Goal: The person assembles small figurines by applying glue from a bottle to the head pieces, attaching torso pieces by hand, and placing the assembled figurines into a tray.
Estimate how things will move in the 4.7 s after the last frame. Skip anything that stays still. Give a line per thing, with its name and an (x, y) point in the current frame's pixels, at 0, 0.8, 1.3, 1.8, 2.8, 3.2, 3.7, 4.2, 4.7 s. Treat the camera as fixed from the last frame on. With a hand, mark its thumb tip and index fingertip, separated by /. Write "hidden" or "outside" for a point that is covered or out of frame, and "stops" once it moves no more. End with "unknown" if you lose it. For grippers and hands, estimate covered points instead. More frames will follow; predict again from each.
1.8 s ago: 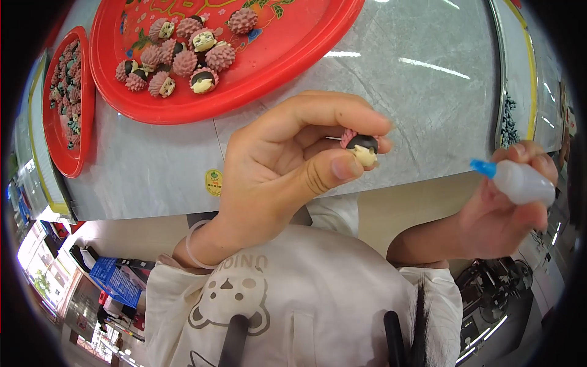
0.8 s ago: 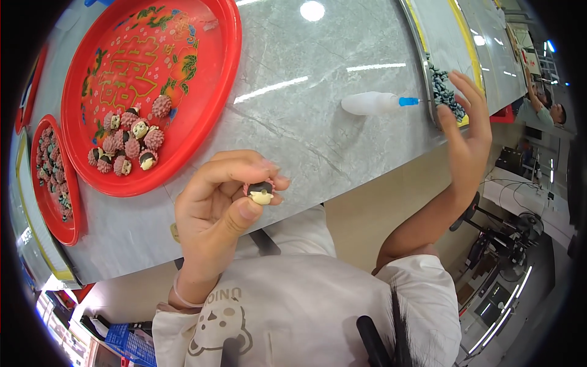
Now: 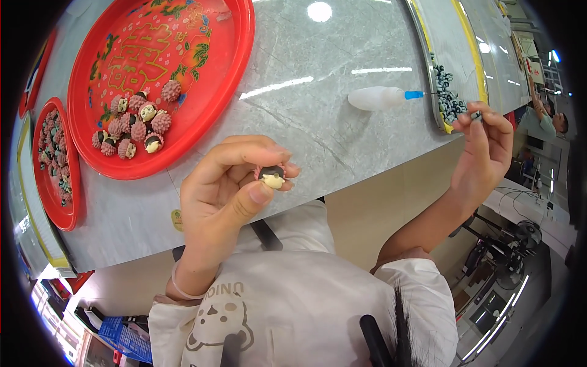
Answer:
glue bottle with blue nozzle: (377, 98) (377, 98) (377, 98) (377, 98) (377, 98) (377, 98) (377, 98) (372, 98) (397, 144)
pink-haired figurine head: (271, 175) (264, 184) (273, 191) (276, 197) (86, 211) hidden hidden hidden hidden
blue-grey figurine torso: (476, 117) (330, 183) (301, 187) (296, 193) (89, 225) hidden hidden hidden hidden
pink-haired figurine head: (119, 104) (119, 104) (119, 104) (119, 104) (119, 104) (119, 104) (121, 128) (151, 185) (238, 200)
left hand: (266, 188)/(274, 155) (261, 196)/(261, 149) (268, 210)/(269, 159) (272, 212)/(273, 172) (111, 250)/(83, 187) (99, 138)/(102, 96) (112, 136)/(109, 115) (161, 196)/(149, 162) (228, 214)/(239, 170)
right hand: (475, 119)/(485, 108) (345, 201)/(341, 151) (298, 223)/(317, 178) (288, 207)/(310, 188) (343, 287)/(291, 222) (314, 240)/(289, 203) (432, 134)/(434, 105) (375, 104)/(386, 70) (432, 158)/(407, 108)

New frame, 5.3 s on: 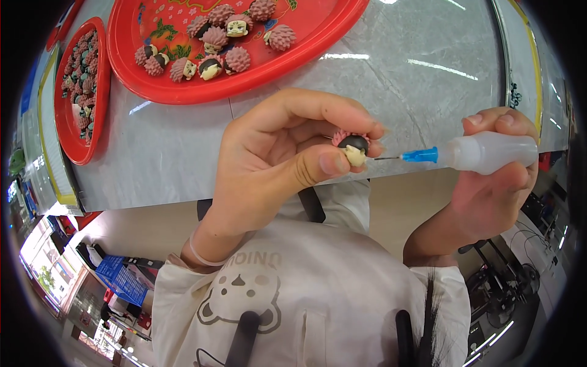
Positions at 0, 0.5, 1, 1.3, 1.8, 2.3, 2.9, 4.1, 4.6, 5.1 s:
glue bottle with blue nozzle: (488, 152) (483, 206) (496, 191) (524, 147) (506, 101) (489, 97) stops
pink-haired figurine head: (352, 149) (357, 148) (353, 144) (369, 146) (373, 150) (379, 157) (381, 156) (369, 159) (366, 165) (367, 179)
blue-grey figurine torso: hidden hidden hidden hidden hidden hidden (533, 170) (427, 151) (395, 168) (391, 184)
left hand: (352, 162)/(351, 112) (360, 169)/(355, 118) (353, 158)/(348, 113) (359, 160)/(352, 115) (341, 161)/(336, 126) (350, 168)/(345, 133) (355, 171)/(351, 133) (371, 174)/(358, 117) (374, 183)/(351, 122) (375, 197)/(352, 155)
right hand: (523, 182)/(491, 107) (504, 257)/(511, 152) (506, 276)/(525, 172) (520, 169)/(522, 136) (468, 103)/(494, 88) (517, 133)/(521, 125) (544, 182)/(540, 156) (434, 172)/(445, 130) (385, 206)/(418, 162) (368, 212)/(409, 190)

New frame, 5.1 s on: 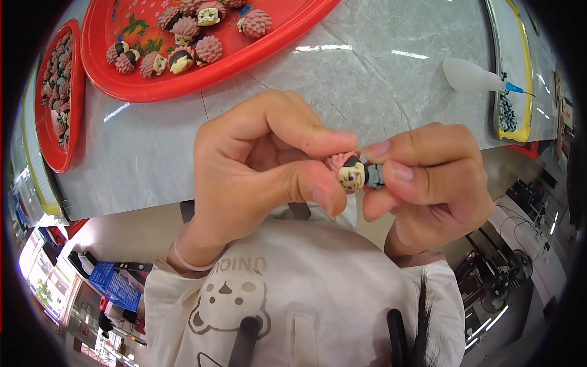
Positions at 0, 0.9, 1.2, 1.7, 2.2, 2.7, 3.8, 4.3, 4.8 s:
glue bottle with blue nozzle: (471, 76) (471, 76) (471, 76) (471, 76) (471, 76) (469, 76) (497, 154) (491, 160) (489, 200)
pink-haired figurine head: (347, 172) (335, 174) (242, 179) hidden hidden hidden hidden hidden hidden
blue-grey figurine torso: (374, 175) (323, 202) (234, 205) hidden hidden hidden hidden hidden hidden
pink-haired figurine head: (169, 19) (169, 19) (169, 19) (169, 19) (140, 28) (312, 178) (369, 144) (369, 141) (375, 144)
left hand: (356, 191)/(330, 145) (334, 268)/(357, 139) (240, 236)/(243, 136) (82, 71)/(84, 30) (155, 39)/(169, 6) (318, 209)/(322, 162) (364, 158)/(365, 114) (372, 159)/(371, 115) (380, 161)/(377, 122)
right hand: (350, 207)/(396, 182) outside unknown

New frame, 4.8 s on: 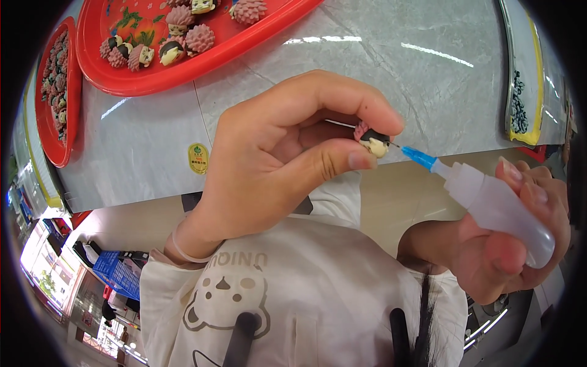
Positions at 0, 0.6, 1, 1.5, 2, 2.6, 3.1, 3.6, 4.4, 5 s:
glue bottle with blue nozzle: (496, 209) (510, 113) (471, 72) stops
pink-haired figurine head: (372, 139) (376, 145) (378, 149) (385, 148) (380, 146) (374, 144) (372, 146) (371, 148) (363, 147) (368, 155)
blue-grey figurine torso: hidden hidden hidden hidden hidden (537, 152) (441, 153) (405, 154) (392, 148) (394, 158)
left hand: (377, 159)/(376, 115) (376, 164)/(371, 118) (350, 166)/(358, 130) (369, 168)/(352, 124) unknown
right hand: (547, 270)/(547, 181) (518, 121)/(523, 111) (478, 88)/(512, 82) (515, 101)/(517, 90) (514, 98)/(517, 86) (533, 166)/(547, 147) (436, 183)/(458, 155) (388, 187)/(431, 145) (387, 158)/(409, 146) (388, 162)/(410, 155)

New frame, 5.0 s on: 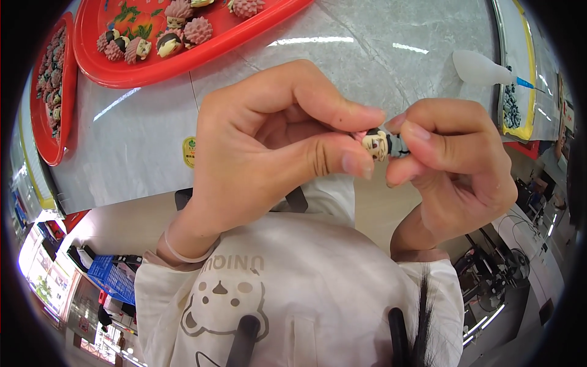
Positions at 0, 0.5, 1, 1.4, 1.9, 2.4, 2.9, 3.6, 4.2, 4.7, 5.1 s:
glue bottle with blue nozzle: (481, 69) (481, 69) (481, 69) (481, 69) (481, 69) (498, 71) (496, 122) (505, 157) (502, 163) (495, 205) (525, 117)
pink-haired figurine head: (372, 143) (350, 110) (72, 126) hidden hidden hidden hidden hidden hidden hidden hidden
blue-grey figurine torso: (397, 146) (363, 135) (111, 127) hidden hidden hidden hidden hidden hidden hidden hidden
pink-haired figurine head: outside outside outside outside (178, 23) (333, 128) (341, 134) (349, 129) (349, 124) (342, 120) (344, 117)
left hand: (381, 172)/(359, 113) (367, 185)/(331, 56) (129, 142)/(56, 81) (100, 57)/outside (183, 26)/(182, 6) (351, 164)/(331, 102) (344, 148)/(337, 102) (343, 138)/(347, 80) (351, 140)/(343, 80) (349, 143)/(337, 86) (347, 129)/(338, 85)
right hand: (391, 151)/(412, 143) (362, 166)/(370, 140) (395, 142)/(437, 156) (392, 143)/(422, 156) (492, 140)/(506, 147) (471, 80)/(488, 61) (521, 136)/(494, 91) (532, 204)/(507, 112) (517, 232)/(504, 120) (499, 266)/(515, 154) (511, 142)/(510, 102)

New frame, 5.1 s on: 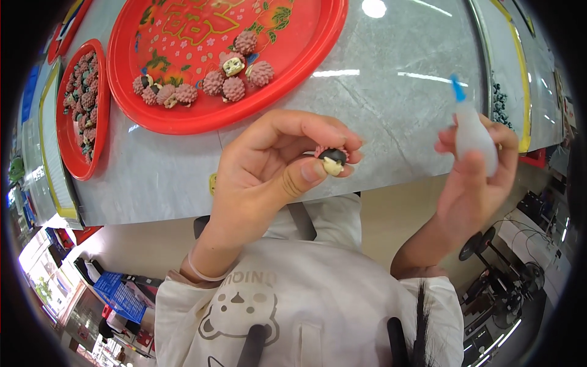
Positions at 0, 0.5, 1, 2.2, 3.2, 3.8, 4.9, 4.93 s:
glue bottle with blue nozzle: (474, 141) (451, 105) (436, 102) stops
pink-haired figurine head: (332, 160) (326, 163) (335, 165) (335, 174) (340, 186) (333, 187) hidden hidden
blue-grey figurine torso: hidden hidden hidden (429, 197) (362, 184) (356, 185) hidden hidden
left hand: (330, 170)/(327, 134) (313, 170)/(315, 141) (320, 173)/(325, 141) (332, 184)/(325, 137) (345, 201)/(330, 164) (337, 196)/(332, 165) (94, 86)/(86, 61) (94, 90)/(84, 66)
right hand: (483, 162)/(487, 124) (432, 123)/(457, 90) (496, 126)/(498, 118) (438, 235)/(455, 190) (369, 178)/(379, 180) (354, 191)/(370, 187) (350, 165)/(338, 139) (350, 165)/(338, 141)

